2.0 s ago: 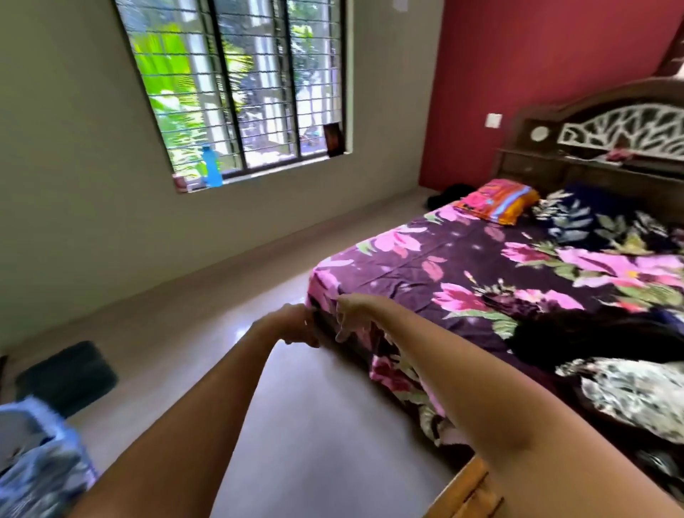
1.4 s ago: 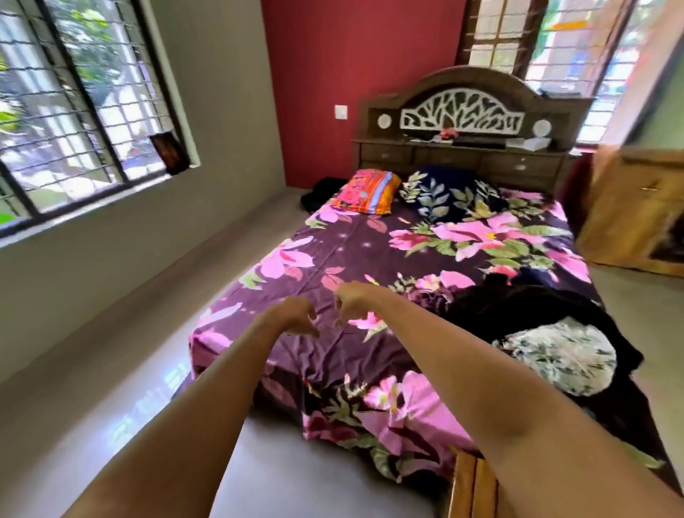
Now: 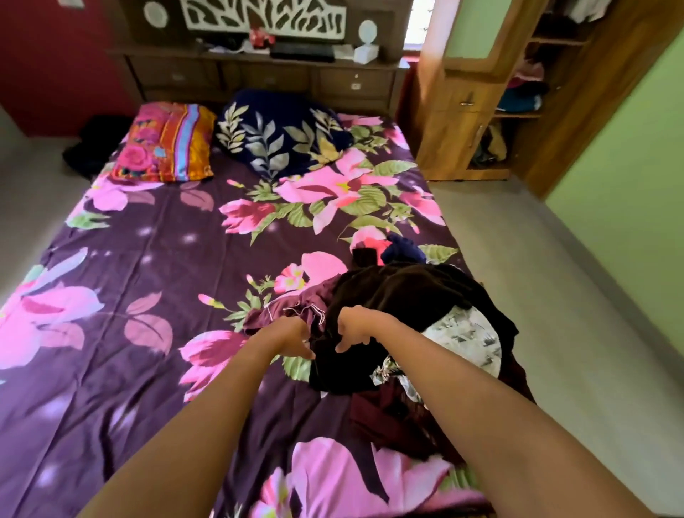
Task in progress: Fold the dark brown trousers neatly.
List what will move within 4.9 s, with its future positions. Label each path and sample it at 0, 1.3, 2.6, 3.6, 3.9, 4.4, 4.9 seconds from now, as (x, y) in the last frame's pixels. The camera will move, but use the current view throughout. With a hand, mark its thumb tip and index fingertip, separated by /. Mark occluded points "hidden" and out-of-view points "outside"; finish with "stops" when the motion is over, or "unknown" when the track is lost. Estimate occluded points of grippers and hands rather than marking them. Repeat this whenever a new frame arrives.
dark brown corduroy garment: (411, 296) (404, 307) (370, 341) (322, 490) (329, 475) (354, 416) (352, 517)
left hand: (310, 354)/(301, 337) (342, 373)/(327, 363) (340, 310)/(330, 298) (283, 392)/(281, 377) (285, 393)/(270, 380) (250, 391)/(245, 398) (158, 441)/(140, 454)
right hand: (337, 349)/(342, 326) (356, 353)/(348, 337) (365, 281)/(357, 271) (296, 394)/(272, 362) (291, 365)/(281, 352) (331, 315)/(319, 309) (277, 492)/(242, 431)

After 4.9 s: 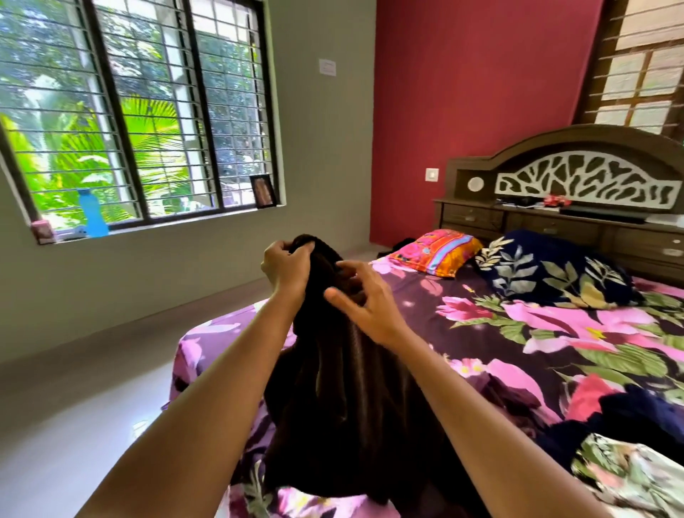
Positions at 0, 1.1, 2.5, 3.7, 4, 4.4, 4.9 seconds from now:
dark brown corduroy garment: (347, 390) (222, 385) (271, 336) (298, 354) (298, 365) (264, 389) (168, 443)
left hand: (308, 240)/(299, 247) (168, 252)/(171, 246) (188, 244)/(198, 232) (276, 380)/(255, 354) (256, 374)/(255, 352) (151, 338)/(158, 334) (167, 248)/(177, 245)
right hand: (325, 292)/(337, 269) (277, 225)/(309, 211) (325, 260)/(348, 232) (319, 227)/(315, 214) (307, 223)/(304, 211) (302, 257)/(305, 241) (170, 309)/(187, 240)

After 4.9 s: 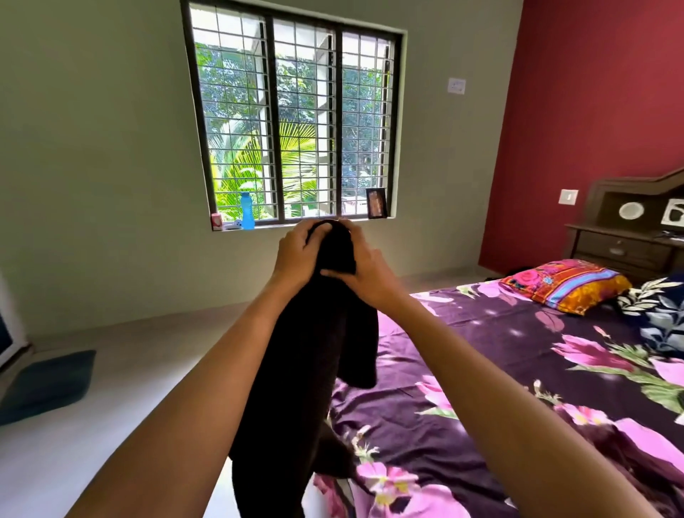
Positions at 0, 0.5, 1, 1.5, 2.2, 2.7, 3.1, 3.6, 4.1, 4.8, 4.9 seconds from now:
dark brown corduroy garment: (305, 363) (357, 372) (347, 362) (348, 359) (332, 366) (318, 374) (360, 353) (346, 374) (367, 362) (348, 303) (345, 309)
left hand: (323, 228)/(328, 227) (342, 322)/(330, 313) (294, 224)/(315, 204) (348, 302)/(328, 269) (318, 219)/(323, 215) (330, 236)/(326, 238) (337, 291)/(336, 284) (344, 236)/(341, 223) (304, 336)/(308, 328) (278, 141)/(276, 160) (286, 165)/(283, 184)
right hand: (320, 269)/(336, 223) (363, 225)/(376, 222) (352, 271)/(367, 247) (365, 231)/(377, 224) (372, 257)/(396, 211) (332, 233)/(338, 227) (367, 194)/(362, 195) (344, 244)/(341, 233) (394, 194)/(393, 200) (400, 143)/(413, 158) (380, 167)/(395, 178)

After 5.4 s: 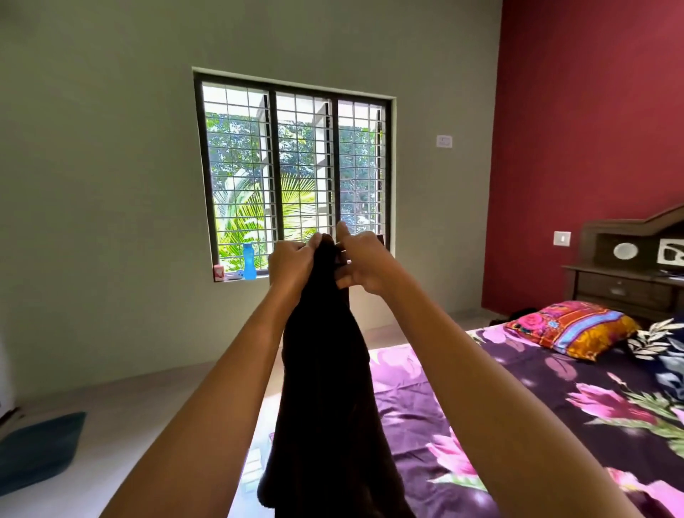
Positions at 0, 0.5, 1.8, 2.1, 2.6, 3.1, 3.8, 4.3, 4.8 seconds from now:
dark brown corduroy garment: (326, 390) (308, 379) (325, 356) (332, 364) (335, 368) (326, 346) (336, 374) (321, 343) (330, 255)
left hand: (327, 232)/(317, 263) (299, 225)/(308, 218) (311, 267)/(296, 269) (328, 295)/(312, 278) (290, 363)/(290, 357) (263, 321)/(249, 315) (252, 378)/(253, 375) (247, 311)/(245, 306) (276, 234)/(276, 230)
right hand: (333, 224)/(326, 252) (299, 240)/(300, 238) (336, 180)/(349, 178) (340, 185)/(354, 184) (353, 192)/(366, 190) (380, 193)/(393, 193) (387, 226)/(400, 226) (382, 253)/(393, 258) (388, 194)/(398, 197)

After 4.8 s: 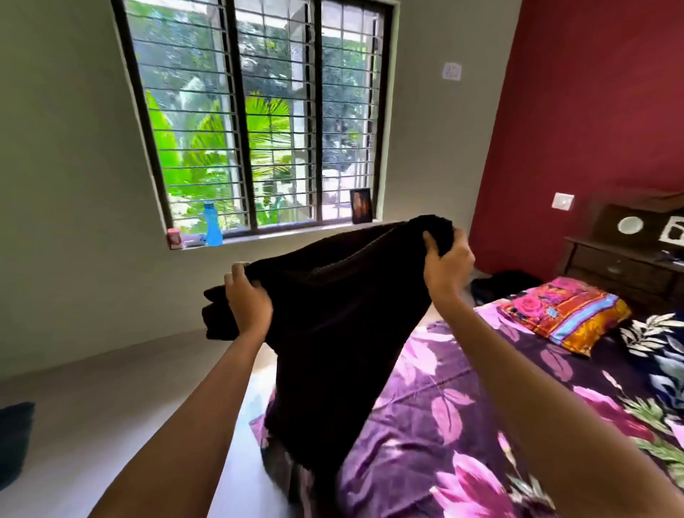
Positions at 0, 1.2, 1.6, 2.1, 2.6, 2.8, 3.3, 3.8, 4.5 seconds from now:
dark brown corduroy garment: (337, 326) (496, 295) (516, 243) (440, 384) (429, 416) (432, 419) (437, 428) (436, 431) (435, 415)
left hand: (249, 282)/(248, 271) (465, 247)/(469, 245) (472, 233)/(473, 227) (390, 365)/(397, 361) (369, 398)/(365, 391) (374, 412)/(361, 409) (374, 443)/(368, 441) (360, 444)/(359, 444) (377, 385)/(377, 381)
right hand: (433, 230)/(445, 230) (597, 232)/(612, 229) (588, 215)/(601, 211) (428, 448)/(429, 435) (379, 499)/(386, 497) (364, 499)/(384, 495) outside/(387, 505) (391, 508)/(394, 497) (383, 453)/(392, 450)

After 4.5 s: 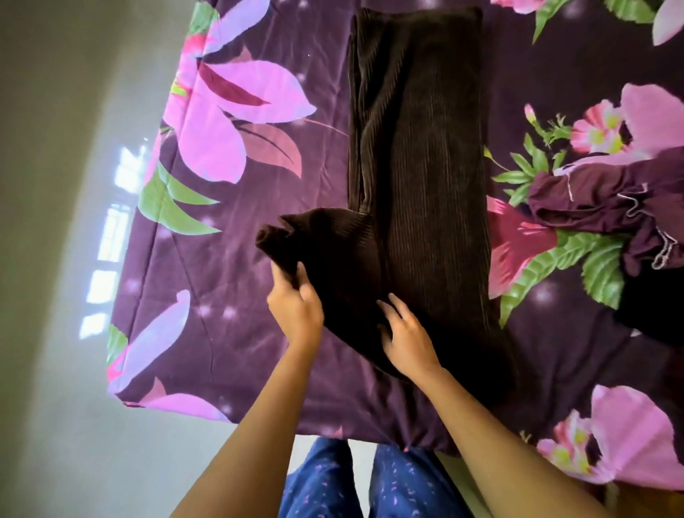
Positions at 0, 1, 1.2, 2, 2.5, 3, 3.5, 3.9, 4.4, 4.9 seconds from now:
dark brown corduroy garment: (411, 214) (447, 226) (441, 230) (443, 235) (448, 242) (468, 267) (431, 218) (427, 216) (423, 214) (421, 217)
left hand: (296, 266)/(281, 250) (387, 341)/(420, 305) (393, 354)/(413, 322) (363, 314)/(365, 306) (403, 310)/(398, 295) (400, 336)/(418, 348) (404, 259)/(395, 255) (401, 279)/(367, 267) (419, 256)/(395, 225) (423, 237)/(396, 207)
right hand: (382, 324)/(380, 300) (487, 304)/(517, 302) (493, 320)/(524, 299) (512, 318)/(469, 294) (514, 313)/(478, 291) (541, 347)/(550, 359) (464, 262)/(467, 253) (470, 272)/(495, 263) (443, 262)/(463, 234) (447, 233)/(464, 205)

